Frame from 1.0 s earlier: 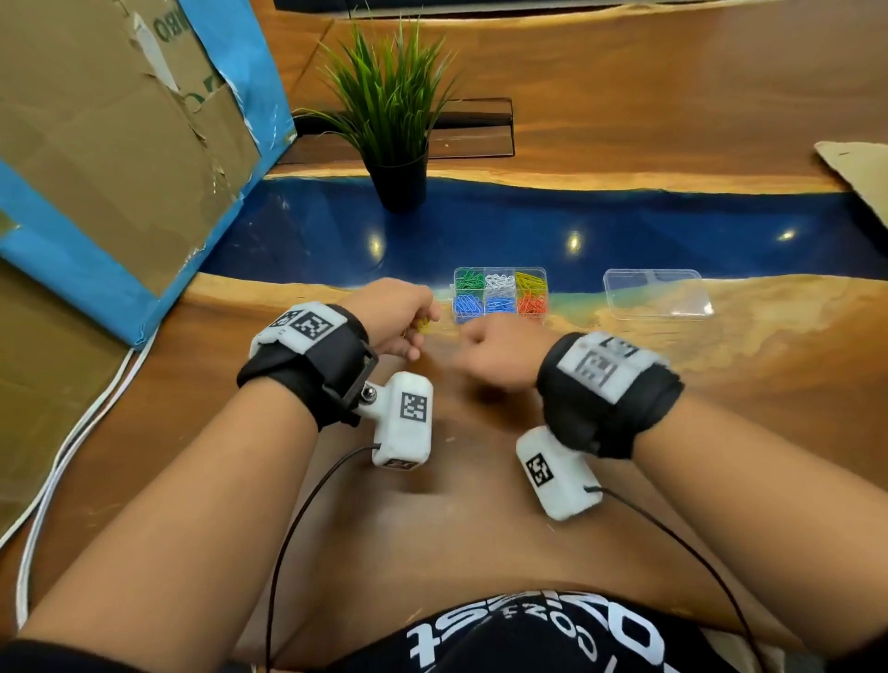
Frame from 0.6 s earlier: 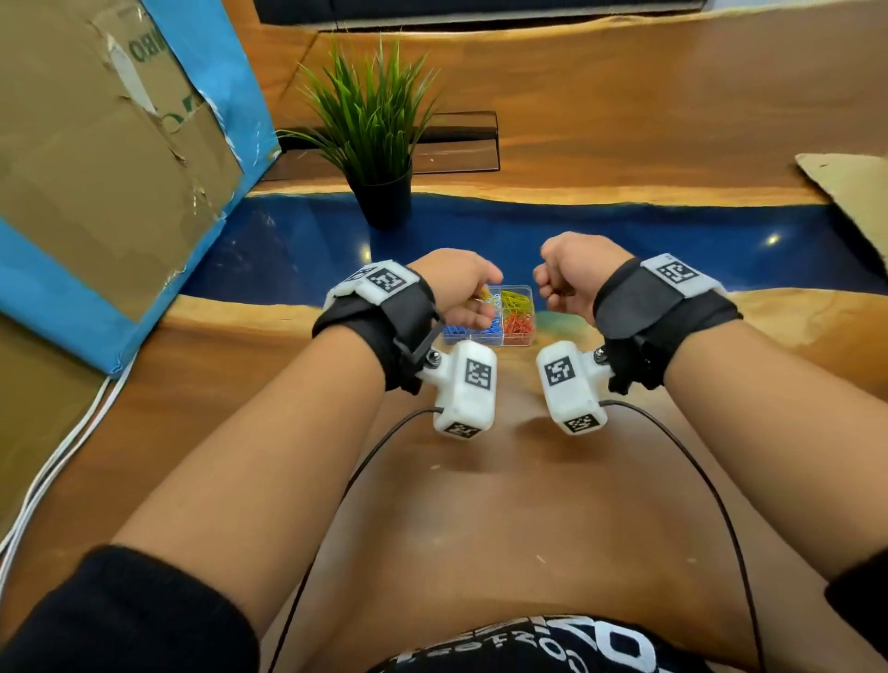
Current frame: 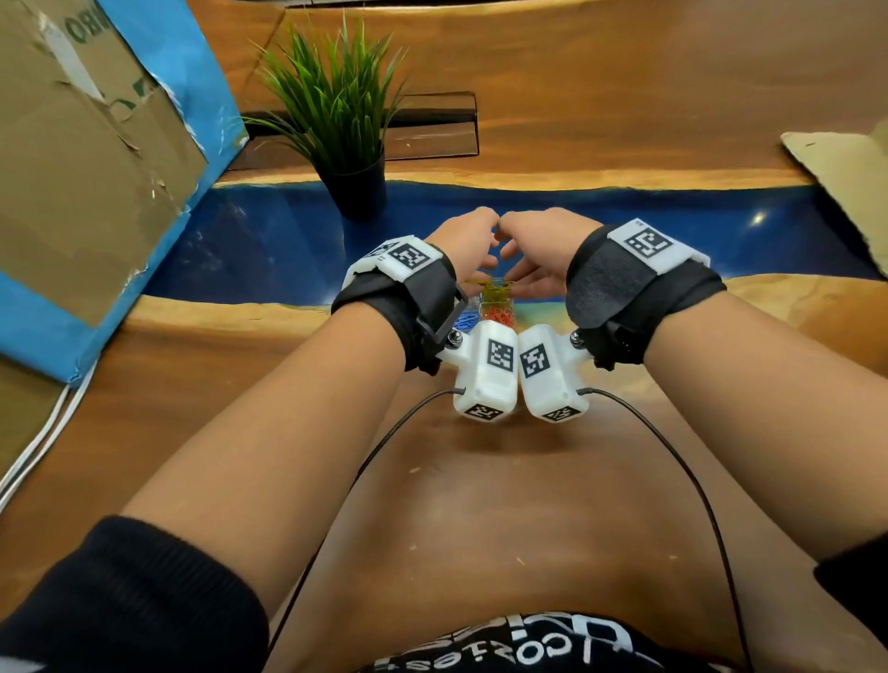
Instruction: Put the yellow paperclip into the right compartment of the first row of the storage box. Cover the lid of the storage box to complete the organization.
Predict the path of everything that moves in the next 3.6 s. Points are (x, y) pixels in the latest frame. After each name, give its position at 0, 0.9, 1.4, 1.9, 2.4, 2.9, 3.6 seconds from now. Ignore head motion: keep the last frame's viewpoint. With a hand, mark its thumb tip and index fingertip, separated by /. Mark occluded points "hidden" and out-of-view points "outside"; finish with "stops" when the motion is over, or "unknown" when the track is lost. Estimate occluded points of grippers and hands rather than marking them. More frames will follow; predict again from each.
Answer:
clear plastic box lid: (620, 309) (620, 309) (620, 309) (614, 298) (455, 308) stops
left hand: (499, 224)/(507, 249) (439, 241)/(461, 257) (400, 315)/(397, 280) (403, 365)/(396, 292) (414, 345)/(410, 297) (421, 328)/(415, 293) (441, 345)/(427, 297)
right hand: (494, 229)/(495, 243) (523, 273)/(481, 289) (580, 284)/(548, 274) (617, 335)/(594, 269) (474, 333)/(450, 272) (463, 332)/(446, 274) (465, 333)/(453, 282)

